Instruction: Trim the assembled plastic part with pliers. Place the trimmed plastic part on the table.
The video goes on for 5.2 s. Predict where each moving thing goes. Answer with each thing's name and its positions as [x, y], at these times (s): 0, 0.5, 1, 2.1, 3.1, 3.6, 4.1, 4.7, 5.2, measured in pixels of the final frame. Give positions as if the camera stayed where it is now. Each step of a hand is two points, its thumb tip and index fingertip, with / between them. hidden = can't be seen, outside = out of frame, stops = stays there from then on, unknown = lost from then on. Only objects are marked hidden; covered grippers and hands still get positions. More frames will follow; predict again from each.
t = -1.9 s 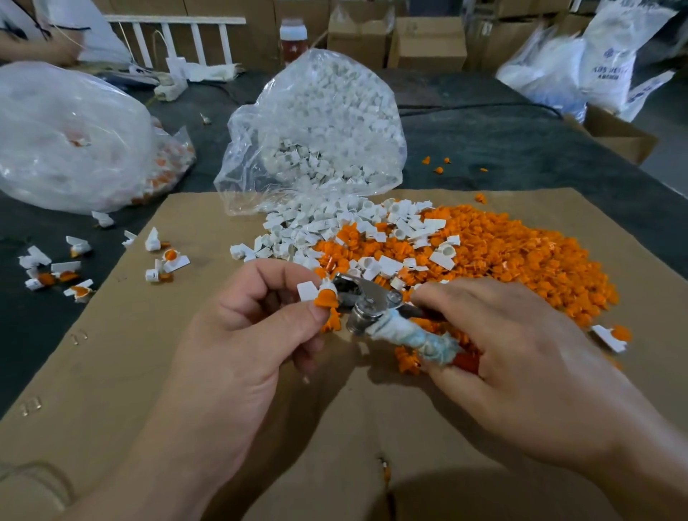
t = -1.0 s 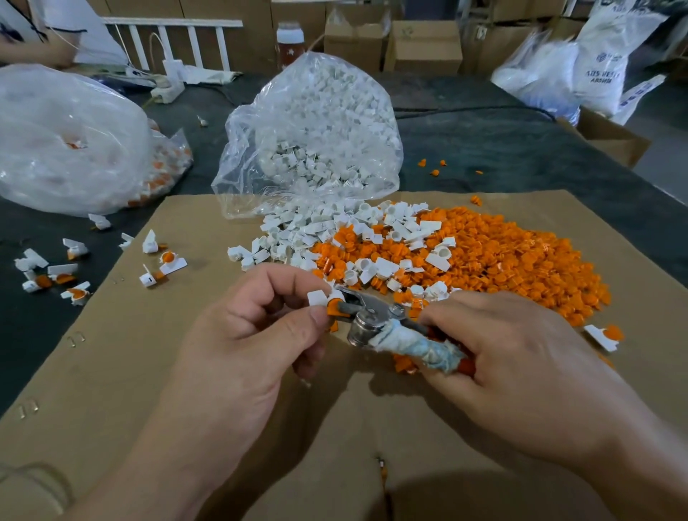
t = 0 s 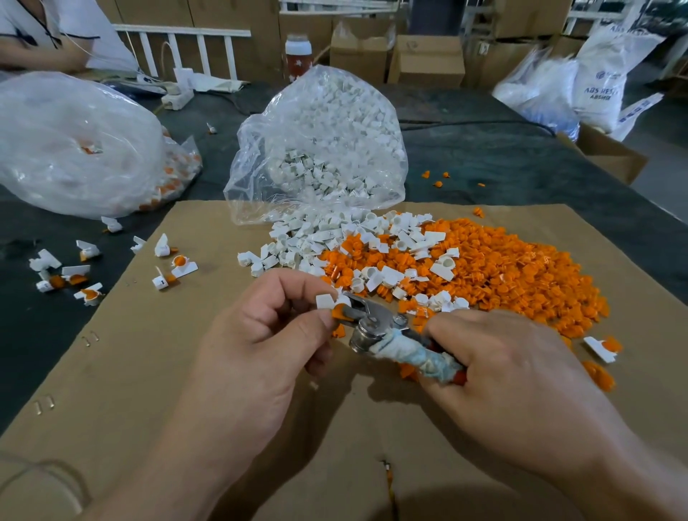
pliers with cloth-wrapped handle: [397, 343] [400, 336] [408, 319] stops
assembled white and orange plastic part: [334, 305] [354, 335] [400, 342] [408, 342] [100, 254] [47, 276] stops
white plastic part: hidden hidden hidden hidden hidden [321, 310] [348, 364] [343, 341] [342, 348]
left hand: [334, 323]/[343, 309] [339, 340]/[355, 333] [374, 349]/[382, 329] [387, 355]/[380, 354] [195, 250]/[207, 248] [315, 332]/[326, 298] [368, 384]/[374, 348] [355, 355]/[366, 328] [352, 347]/[348, 350]
right hand: [417, 374]/[441, 376] [403, 367]/[414, 317] [396, 348]/[394, 353] [394, 352]/[393, 372] [380, 373]/[386, 370] [357, 389]/[349, 356] [357, 387]/[336, 337] [377, 374]/[351, 349] [384, 360]/[358, 340]

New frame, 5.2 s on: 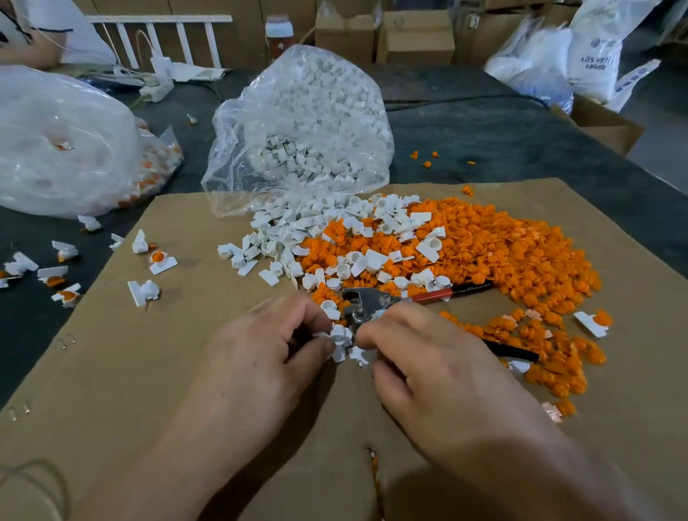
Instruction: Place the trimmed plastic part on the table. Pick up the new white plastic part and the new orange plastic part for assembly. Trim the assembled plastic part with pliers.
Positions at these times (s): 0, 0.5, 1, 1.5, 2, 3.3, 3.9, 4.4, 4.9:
pliers with cloth-wrapped handle: [387, 303] [387, 303] [387, 303] [387, 303] [387, 303] [387, 303] [392, 312] [392, 316] [397, 306]
white plastic part: [324, 337] [316, 308] [343, 317] [342, 320] [349, 329] [355, 344] [313, 302] [310, 301] [309, 297]
orange plastic part: hidden [377, 320] [390, 307] [363, 327] [361, 336] [372, 358] [324, 306] [320, 305] [320, 301]
left hand: [334, 335]/[329, 338] [318, 314]/[322, 327] [371, 335]/[355, 325] [386, 339]/[349, 335] [368, 359]/[367, 337] [368, 377]/[370, 343] [333, 328]/[324, 305] [315, 322]/[319, 315] [313, 314]/[319, 310]
right hand: [365, 347]/[339, 328] [380, 324]/[367, 308] [397, 309]/[376, 288] [374, 330]/[364, 324] [371, 331]/[362, 325] [373, 350]/[357, 333] [418, 349]/[398, 269] [403, 350]/[396, 276] [417, 323]/[408, 279]

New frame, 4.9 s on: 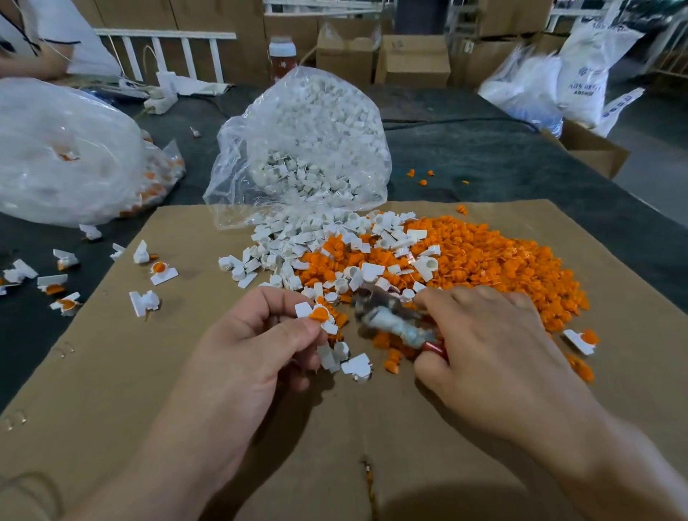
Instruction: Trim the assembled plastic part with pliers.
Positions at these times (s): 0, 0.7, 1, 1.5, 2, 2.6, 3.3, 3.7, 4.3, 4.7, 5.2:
pliers with cloth-wrapped handle: [393, 321] [380, 327] [376, 332] [376, 341] [381, 345] [379, 347] [380, 346] [384, 327] [391, 307] stops
white plastic part: [308, 310] [305, 296] [300, 295] [309, 305] [312, 307] [309, 311] [306, 304] [296, 314] [354, 336] [366, 351] [377, 357]
orange plastic part: [319, 315] [315, 303] [311, 302] [319, 314] [323, 315] [320, 320] [314, 315] [306, 319] [366, 338] [369, 335] [374, 332]
left hand: [312, 327]/[318, 324] [311, 319]/[314, 306] [327, 328]/[315, 311] [308, 321]/[321, 319] [306, 321]/[319, 316] [309, 320]/[324, 323] [317, 317]/[324, 317] [296, 327]/[305, 326] [354, 331]/[363, 330] [363, 349]/[357, 357] [378, 358]/[376, 347]
right hand: [412, 338]/[404, 295] [402, 366]/[380, 304] [398, 368]/[377, 313] [404, 370]/[376, 325] [394, 362]/[403, 363] [390, 362]/[401, 360] [392, 355]/[421, 370] [382, 355]/[406, 315] [367, 343]/[371, 350] [369, 347]/[365, 362] [371, 346]/[384, 393]

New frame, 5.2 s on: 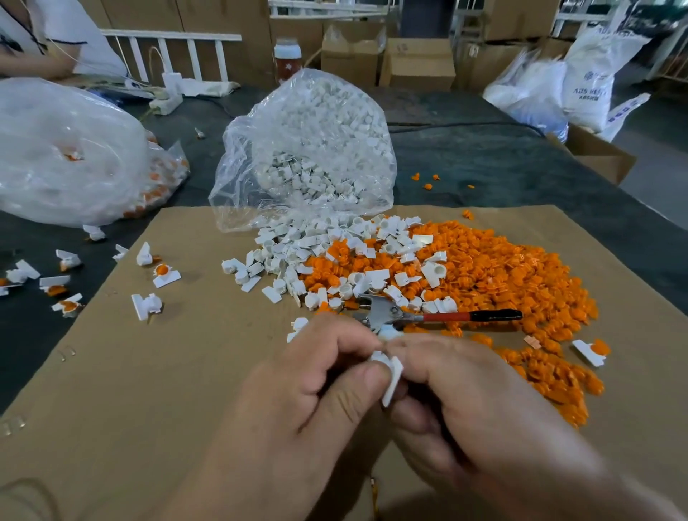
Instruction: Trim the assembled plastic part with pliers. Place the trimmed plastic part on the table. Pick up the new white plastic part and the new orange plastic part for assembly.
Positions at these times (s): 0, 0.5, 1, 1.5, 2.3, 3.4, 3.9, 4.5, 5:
white plastic part: [390, 375] [390, 369] [308, 310] [58, 307] [27, 318] stops
orange plastic part: [386, 348] [392, 344] [182, 316] [61, 299] [21, 312] stops
white plastic part: hidden hidden hidden [301, 333] hidden [349, 358] [314, 337] [337, 351] [352, 356]
orange plastic part: hidden hidden hidden hidden hidden hidden [415, 318] [400, 331] [384, 344]
left hand: [387, 371]/[384, 358] [378, 371]/[373, 361] [314, 303]/[293, 346] [196, 274]/[202, 272] [315, 331]/[321, 311] [360, 362]/[357, 343] [322, 333]/[326, 322] [335, 344]/[341, 333] [349, 345]/[356, 342]
right hand: [378, 356]/[391, 405] [378, 359]/[388, 405] [374, 367]/[376, 362] [344, 394]/[346, 338] [371, 350]/[370, 358] [429, 319]/[414, 299] [410, 324]/[403, 314] [359, 374]/[351, 360] [385, 338]/[370, 322]

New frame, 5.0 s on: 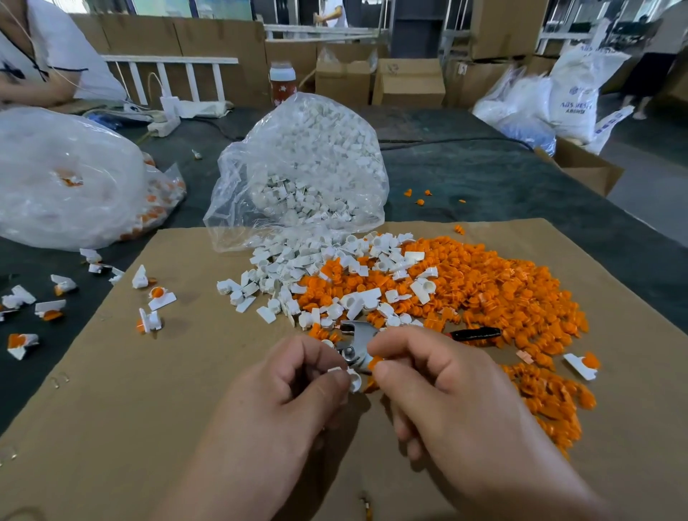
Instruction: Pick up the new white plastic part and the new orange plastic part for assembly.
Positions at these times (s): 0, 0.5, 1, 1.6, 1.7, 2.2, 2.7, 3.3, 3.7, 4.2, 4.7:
white plastic part: [345, 376] [347, 374] [346, 382] [346, 377] [347, 376] [343, 375] [341, 364] [340, 365] [340, 365] [352, 387] [356, 393]
orange plastic part: [375, 364] [369, 370] [361, 377] [376, 350] [375, 351] [355, 372] [353, 374] [395, 340] [389, 342] [357, 380] [366, 395]
left hand: [341, 366]/[348, 362] [365, 397]/[359, 374] [355, 388]/[355, 371] [347, 381]/[351, 369] [348, 381]/[350, 371] [346, 382]/[350, 361] [357, 357]/[341, 350] [339, 372]/[336, 339] [346, 376]/[339, 349] [349, 380]/[350, 382] [358, 394]/[360, 378]
right hand: [376, 358]/[361, 342] [360, 378]/[361, 372] [355, 380]/[348, 372] [383, 361]/[371, 334] [384, 364]/[368, 334] [362, 374]/[346, 373] [358, 377]/[346, 374] [396, 340]/[393, 358] [394, 346]/[394, 362] [358, 387]/[355, 389] [364, 401]/[352, 379]

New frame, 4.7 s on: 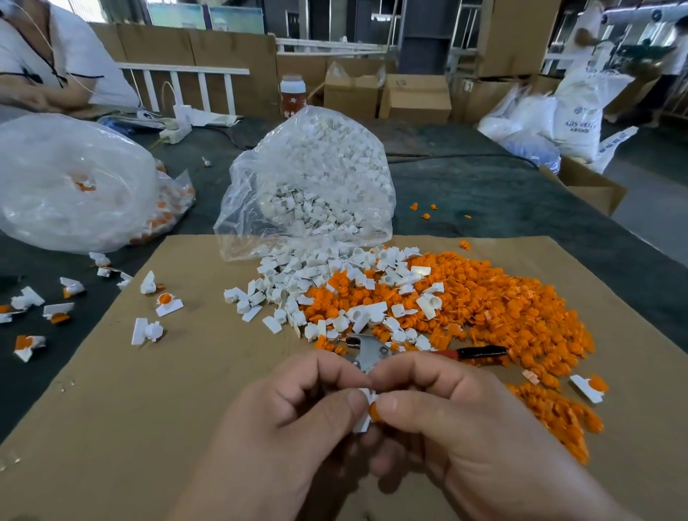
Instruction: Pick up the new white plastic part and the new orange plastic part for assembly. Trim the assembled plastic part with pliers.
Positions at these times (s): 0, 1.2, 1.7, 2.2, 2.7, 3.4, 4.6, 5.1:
pliers with cloth-wrapped handle: [375, 350] [375, 350] [392, 373] [433, 280] [395, 311] [421, 297] [366, 375] [369, 374]
white plastic part: [364, 409] [364, 408] [318, 360] [314, 358] [351, 376] [314, 349] [289, 332] [298, 339]
orange plastic part: [374, 411] [379, 422] [329, 366] [325, 364] [364, 388] [328, 352] [302, 338] [310, 347]
left hand: [367, 410]/[368, 394] [380, 442]/[372, 393] [331, 390]/[328, 363] [326, 387]/[325, 356] [368, 420]/[357, 384] [347, 399]/[326, 365] [297, 358]/[298, 335] [312, 369]/[309, 345]
right hand: [373, 418]/[360, 394] [372, 407]/[365, 388] [408, 402]/[412, 322] [453, 331]/[446, 306] [428, 364]/[408, 332] [426, 367]/[420, 313] [400, 430]/[385, 360] [402, 425]/[388, 360]

